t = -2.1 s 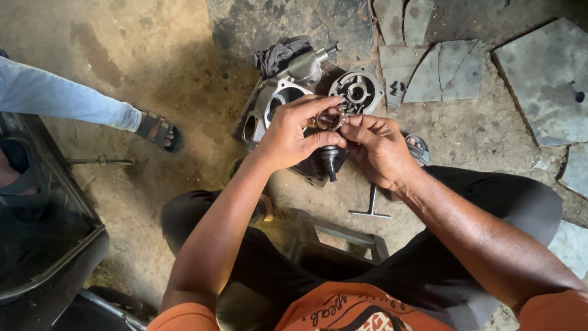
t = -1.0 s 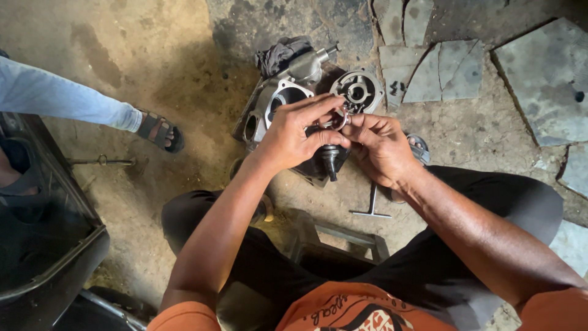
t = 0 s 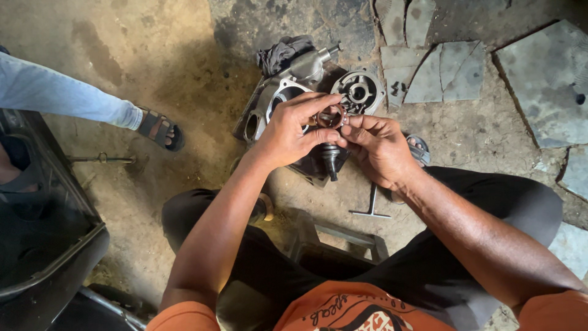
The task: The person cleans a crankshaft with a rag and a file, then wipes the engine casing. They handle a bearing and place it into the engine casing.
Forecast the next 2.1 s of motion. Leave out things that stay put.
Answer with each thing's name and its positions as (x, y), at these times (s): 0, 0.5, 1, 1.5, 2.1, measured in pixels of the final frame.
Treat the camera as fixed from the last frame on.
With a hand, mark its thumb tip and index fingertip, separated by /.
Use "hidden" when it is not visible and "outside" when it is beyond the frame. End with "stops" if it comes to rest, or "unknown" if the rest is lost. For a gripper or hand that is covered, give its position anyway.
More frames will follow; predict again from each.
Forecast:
small metal bearing ring: (331, 116) (332, 116) (333, 116) (334, 117) (346, 127)
left hand: (338, 138)/(340, 95) (340, 139)/(340, 94) (341, 138)/(340, 96) (341, 136)/(341, 95) (353, 140)/(361, 108)

